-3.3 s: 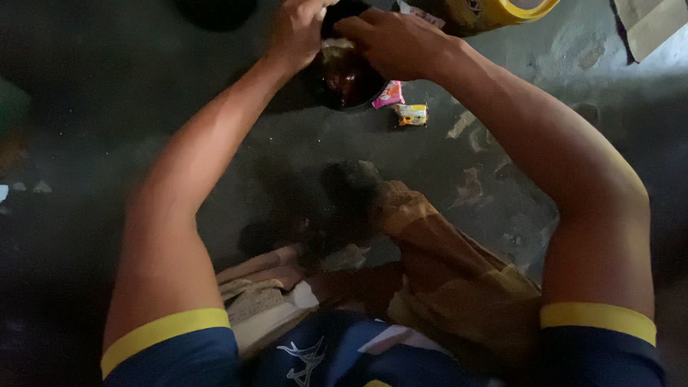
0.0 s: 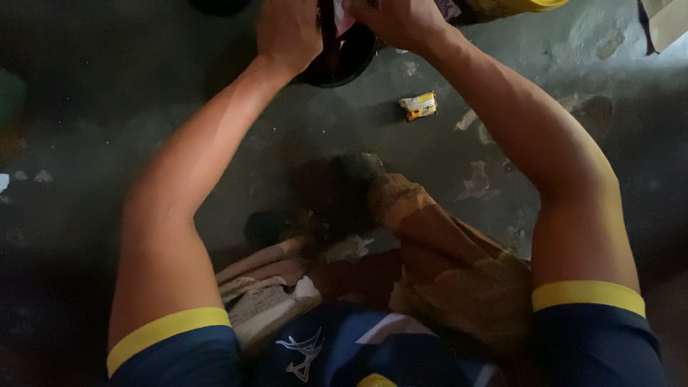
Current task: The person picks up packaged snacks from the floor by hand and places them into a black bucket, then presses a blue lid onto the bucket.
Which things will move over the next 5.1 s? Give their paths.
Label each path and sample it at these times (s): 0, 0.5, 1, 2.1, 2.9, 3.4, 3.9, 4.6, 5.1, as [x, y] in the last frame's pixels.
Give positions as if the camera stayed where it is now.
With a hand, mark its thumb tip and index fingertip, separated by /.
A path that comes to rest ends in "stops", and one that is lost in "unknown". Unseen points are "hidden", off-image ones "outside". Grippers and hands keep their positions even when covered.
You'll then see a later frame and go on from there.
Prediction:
pink snack packet: hidden [348, 15] [354, 12] hidden [324, 41] stops
yellow snack packet: [419, 105] [419, 105] [419, 105] [419, 105] [422, 96] [423, 90] [444, 26] outside [337, 4]
left hand: [316, 10]/[317, 2] [307, 13]/[315, 3] [309, 10]/[316, 8] [362, 16]/[358, 27] [416, 81]/[438, 52] [396, 118]/[413, 92] [419, 80]/[441, 39] outside [310, 2]/outside

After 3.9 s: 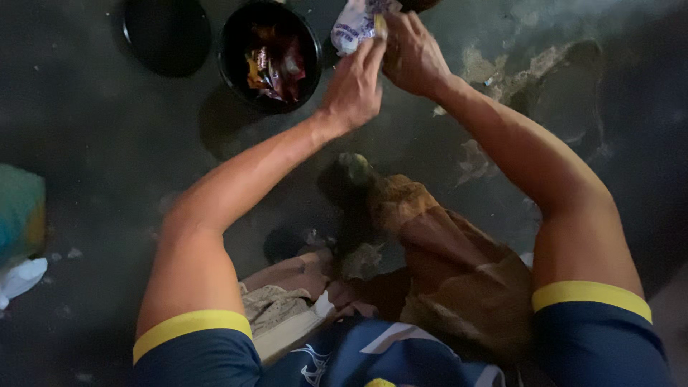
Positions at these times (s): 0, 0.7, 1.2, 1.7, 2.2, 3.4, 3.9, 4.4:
yellow snack packet: [381, 26] [284, 21] [268, 38] [278, 39] [230, 56] stops
green and clear snack packet: hidden hidden hidden hidden hidden outside outside [214, 9]
left hand: [373, 81]/[380, 39] [275, 22]/outside [253, 42]/[245, 19] [273, 42]/[270, 22] [237, 41]/[242, 32] [215, 49]/[209, 33] [197, 56]/[190, 32] [197, 56]/[185, 30]
right hand: [380, 51]/[386, 13] [311, 34]/outside [292, 42]/[268, 18] [317, 7]/[309, 3] outside [301, 24]/[290, 6] outside outside

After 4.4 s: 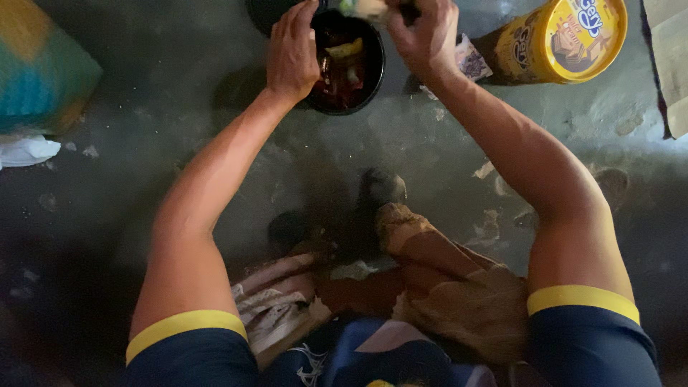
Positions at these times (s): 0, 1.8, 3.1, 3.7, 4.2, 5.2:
green and clear snack packet: [365, 8] [345, 89] stops
green and clear snack packet: hidden [421, 5] [427, 9] outside [340, 61] [337, 56]
right hand: [393, 6]/[393, 3] [429, 24]/outside [430, 39]/[431, 29] [402, 10]/[404, 6] [355, 46]/[362, 42] [349, 68]/[354, 54]

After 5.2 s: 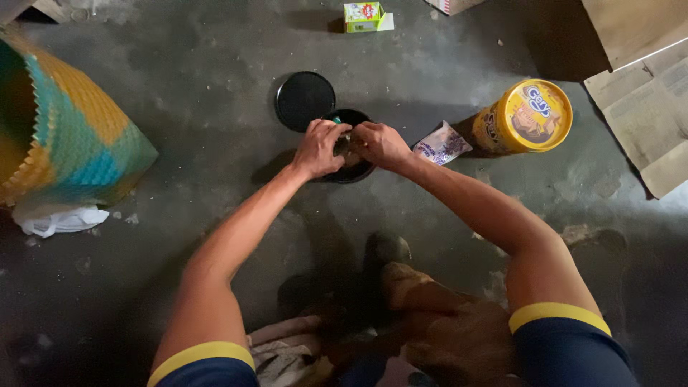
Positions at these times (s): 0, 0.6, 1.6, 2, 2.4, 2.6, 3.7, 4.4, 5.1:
white and purple plastic snack bag: [441, 145] [441, 145] [441, 145] [449, 140] [440, 145] [438, 149] [421, 172] [419, 169] [422, 176]
left hand: [339, 156]/[346, 127] [336, 151]/[349, 131] [348, 151]/[359, 129] [419, 158]/[428, 141] [410, 177]/[419, 153] [410, 179]/[416, 155] [404, 182]/[410, 159] [406, 164]/[407, 158] [410, 156]/[408, 156]
right hand: [352, 146]/[355, 136] [355, 154]/[354, 143] [368, 146]/[366, 137] [424, 159]/[424, 143] [442, 167]/[428, 147] [445, 163]/[432, 149] [423, 163]/[424, 159] [412, 164]/[416, 158] [417, 156]/[412, 158]

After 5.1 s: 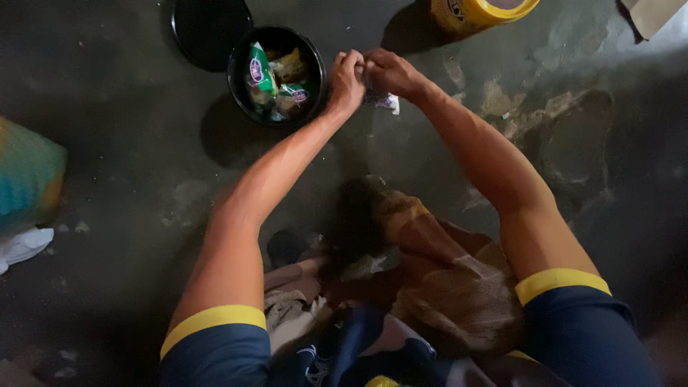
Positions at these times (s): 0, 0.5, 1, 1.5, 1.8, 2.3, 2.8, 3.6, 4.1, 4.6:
white and purple plastic snack bag: [378, 90] [376, 88] [380, 92] [374, 91] [370, 92] [367, 95] [364, 97] [368, 99] [372, 98] [369, 109]
left hand: [362, 65]/[359, 65] [356, 64]/[356, 62] [361, 65]/[362, 64] [354, 76]/[356, 69] [358, 85]/[356, 82] [360, 91]/[358, 77] [350, 86]/[351, 75] [361, 88]/[360, 82] [378, 111]/[372, 91] [383, 120]/[373, 99]
right hand: [369, 64]/[364, 67] [366, 66]/[363, 58] [369, 59]/[365, 69] [372, 87]/[370, 73] [371, 92]/[366, 76] [369, 93]/[367, 80] [364, 103]/[361, 90] [367, 97]/[361, 88] [375, 103]/[378, 91] [362, 104]/[358, 93]

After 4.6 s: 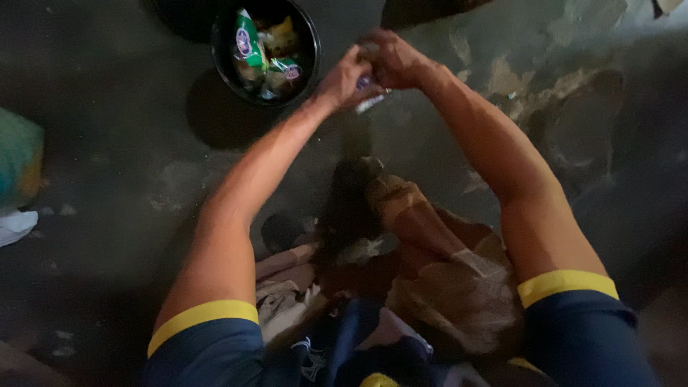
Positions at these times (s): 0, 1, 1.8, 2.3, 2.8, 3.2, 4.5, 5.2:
white and purple plastic snack bag: [368, 86] [359, 47] [359, 61] [360, 59] [355, 67] [357, 71] [334, 85] [334, 85]
brown and orange snack packet: hidden [352, 41] [352, 41] [358, 48] [364, 38] [352, 22] [217, 21] hidden
left hand: [383, 98]/[373, 75] [334, 26]/[327, 50] [347, 47]/[339, 44] [338, 43]/[335, 43] [332, 42]/[329, 42] [331, 50]/[324, 27] [202, 36]/[186, 20] [210, 46]/[197, 30]
right hand: [360, 80]/[357, 68] [389, 58]/[391, 64] [364, 69]/[370, 49] [359, 58]/[362, 42] [377, 26]/[373, 25] [379, 7]/[370, 4] [226, 22]/[220, 14] [234, 17]/[226, 11]

